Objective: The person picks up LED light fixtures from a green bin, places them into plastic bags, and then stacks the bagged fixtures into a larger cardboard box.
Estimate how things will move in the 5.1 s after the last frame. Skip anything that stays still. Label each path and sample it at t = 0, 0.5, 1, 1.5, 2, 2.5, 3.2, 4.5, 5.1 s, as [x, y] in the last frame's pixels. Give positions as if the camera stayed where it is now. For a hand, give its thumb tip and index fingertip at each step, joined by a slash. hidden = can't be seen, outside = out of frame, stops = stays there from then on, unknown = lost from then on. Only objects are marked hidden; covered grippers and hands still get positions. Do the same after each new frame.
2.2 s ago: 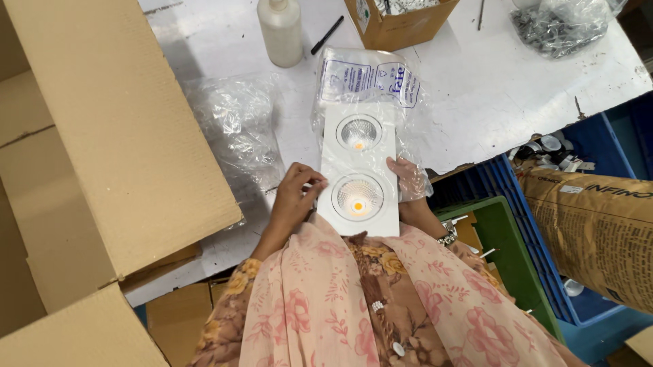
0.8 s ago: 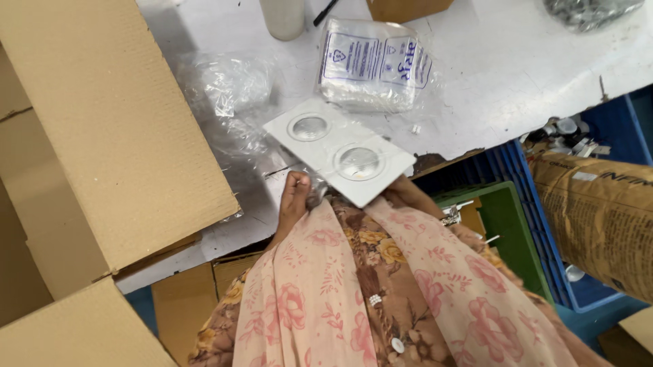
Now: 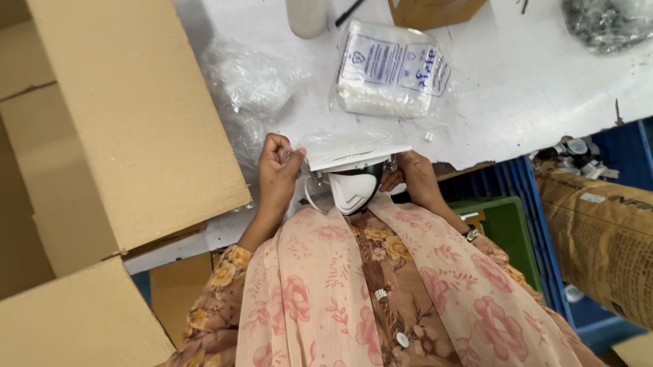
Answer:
white twin LED light fixture: [354, 173] [350, 170] [347, 168] [339, 132] [344, 144] [351, 163] [347, 159] [402, 169] [375, 116]
clear plastic bag: [349, 158] [345, 162] [344, 161] [337, 137] [342, 144] [352, 166] [350, 162] [397, 168] [378, 107]
left hand: [303, 151]/[289, 151] [305, 186]/[298, 181] [320, 203]/[313, 194] [316, 187]/[306, 196] [304, 173]/[299, 190] [291, 188]/[285, 201] [268, 190]/[263, 184] [380, 193]/[389, 157] [251, 180]/[229, 122]
right hand: [403, 150]/[388, 162] [371, 189]/[373, 184] [368, 192]/[369, 193] [372, 165]/[365, 172] [381, 179]/[378, 193] [426, 146]/[421, 160] [441, 153]/[434, 144] [424, 155]/[418, 151] [457, 52]/[445, 72]

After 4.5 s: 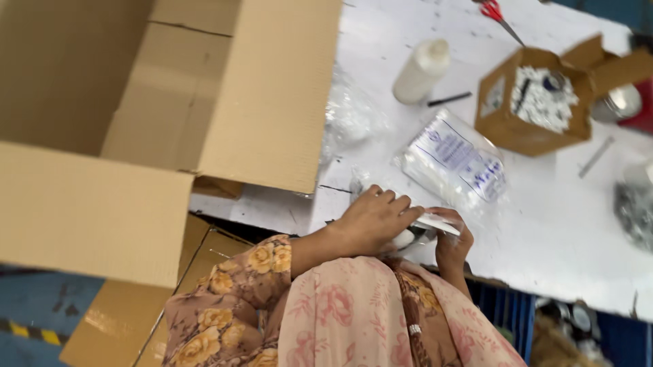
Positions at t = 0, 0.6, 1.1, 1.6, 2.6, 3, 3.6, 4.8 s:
white twin LED light fixture: [420, 226] [412, 172] [402, 95] outside [176, 29] [173, 31] [197, 34] [159, 14]
clear plastic bag: [416, 224] [417, 167] [399, 101] outside [174, 21] [171, 15] [199, 25] [158, 8]
left hand: [398, 240]/[415, 211] [328, 180]/[327, 133] [285, 62]/[271, 15] outside [161, 19]/[173, 32] [169, 4]/[161, 10] [199, 59]/[195, 55] outside
right hand: [442, 221]/[435, 217] [492, 145]/[477, 158] [397, 50]/[393, 46] [166, 90]/[153, 37] [174, 231]/[194, 212] [169, 230]/[190, 211] [170, 216]/[190, 203] [365, 211]/[368, 204]

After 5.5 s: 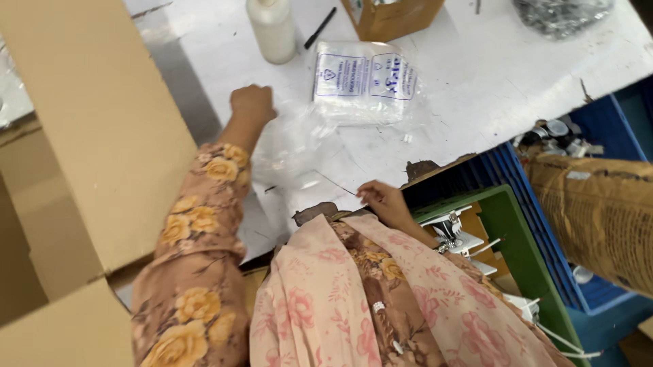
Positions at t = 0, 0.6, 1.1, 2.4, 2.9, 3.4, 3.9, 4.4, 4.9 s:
clear plastic bag: hidden [315, 147] [392, 147] [366, 142] [394, 145] [422, 168] [420, 166] [416, 176] [413, 181]
crumpled pile of clear plastic bags: [286, 143] [272, 144] [275, 132] [263, 135] stops
thin black wire piece: [335, 183] [337, 173] [338, 164] stops
left hand: [271, 114]/[265, 100] [307, 144]/[282, 117] [279, 150]/[265, 120] [346, 139]/[339, 131] [355, 142]/[357, 138] [421, 177]/[407, 156] [386, 146]/[379, 137] [402, 209]/[421, 185] [397, 184]/[417, 167]
right hand: [360, 193]/[357, 189] [334, 152]/[336, 137] [422, 148]/[413, 152] [382, 189]/[391, 163] [446, 166]/[440, 157] [454, 162]/[451, 161] [465, 163]/[472, 156] [379, 162]/[373, 146] [386, 181]/[384, 160]

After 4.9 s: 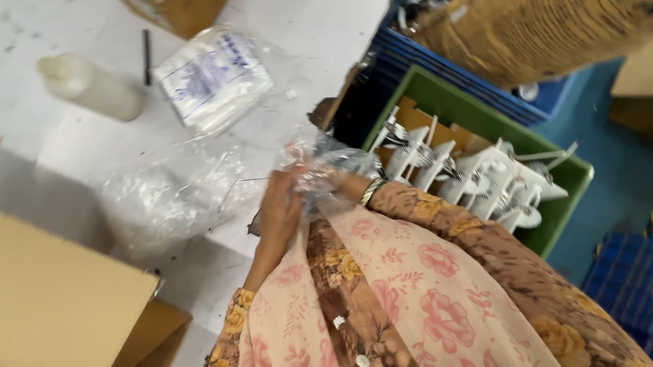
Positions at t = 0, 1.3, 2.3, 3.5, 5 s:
white twin LED light fixture: [386, 135] [386, 135] [395, 142] [368, 185] [357, 210]
clear plastic bag: [321, 168] [296, 154] [284, 191] outside [185, 225]
left hand: [298, 192]/[303, 167] [267, 177]/[265, 177] [253, 223]/[248, 218] outside [250, 222]/[241, 222]
right hand: [305, 175]/[291, 157] [375, 166]/[358, 172] [387, 144]/[388, 152] [390, 184]/[384, 183] [379, 206]/[371, 189]

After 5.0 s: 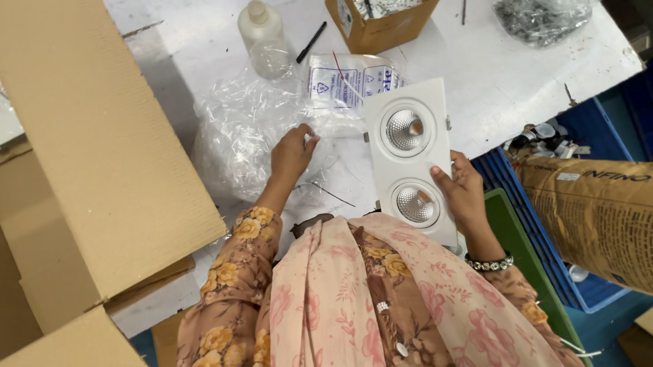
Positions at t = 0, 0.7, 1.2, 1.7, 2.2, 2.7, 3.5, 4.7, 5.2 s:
white twin LED light fixture: [411, 165] [346, 171] [355, 179] [356, 182] [354, 191] [356, 171] [350, 183] [381, 135] [371, 152]
clear plastic bag: [276, 107] [288, 99] [298, 97] [317, 102] [298, 117] [310, 85] [301, 93] [394, 65] [371, 118]
left hand: [318, 136]/[311, 134] [323, 108]/[326, 112] [295, 120]/[305, 91] [313, 108]/[321, 102] [302, 121]/[299, 118] [313, 112]/[312, 105] [335, 104]/[333, 113] [346, 146]/[345, 136] [349, 181]/[347, 181]
right hand: [431, 168]/[431, 154] [362, 200]/[362, 181] [371, 210]/[369, 193] [367, 212]/[364, 194] [373, 218]/[358, 206] [374, 199]/[374, 183] [367, 206]/[352, 197] [406, 139]/[408, 128] [396, 140]/[395, 142]

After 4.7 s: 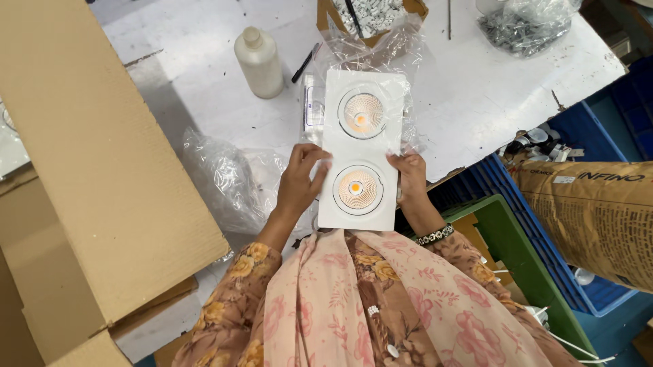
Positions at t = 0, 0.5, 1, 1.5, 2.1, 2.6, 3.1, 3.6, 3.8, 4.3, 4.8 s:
white twin LED light fixture: [360, 151] [353, 168] [339, 180] [359, 186] [336, 193] [328, 192] [326, 191] [323, 174] [316, 171] [306, 163] [301, 156]
clear plastic bag: [367, 87] [352, 137] [338, 170] [345, 178] [339, 186] [334, 185] [332, 183] [329, 171] [324, 167] [312, 162] [306, 155]
left hand: [329, 165]/[328, 155] [336, 198]/[335, 198] [321, 222]/[313, 216] [328, 231]/[329, 223] [295, 246]/[297, 246] [314, 171]/[307, 176] [306, 177]/[305, 188] [314, 187]/[296, 172] [318, 226]/[304, 202] [304, 227]/[301, 213] [293, 216]/[290, 206]
right hand: [388, 154]/[389, 143] [380, 156]/[380, 157] [368, 168]/[369, 181] [387, 218]/[386, 215] [390, 220]/[390, 219] [376, 189]/[374, 199] [350, 149]/[360, 156] [356, 190]/[356, 191] [351, 218]/[350, 202] [332, 216]/[333, 210] [325, 209]/[331, 185]

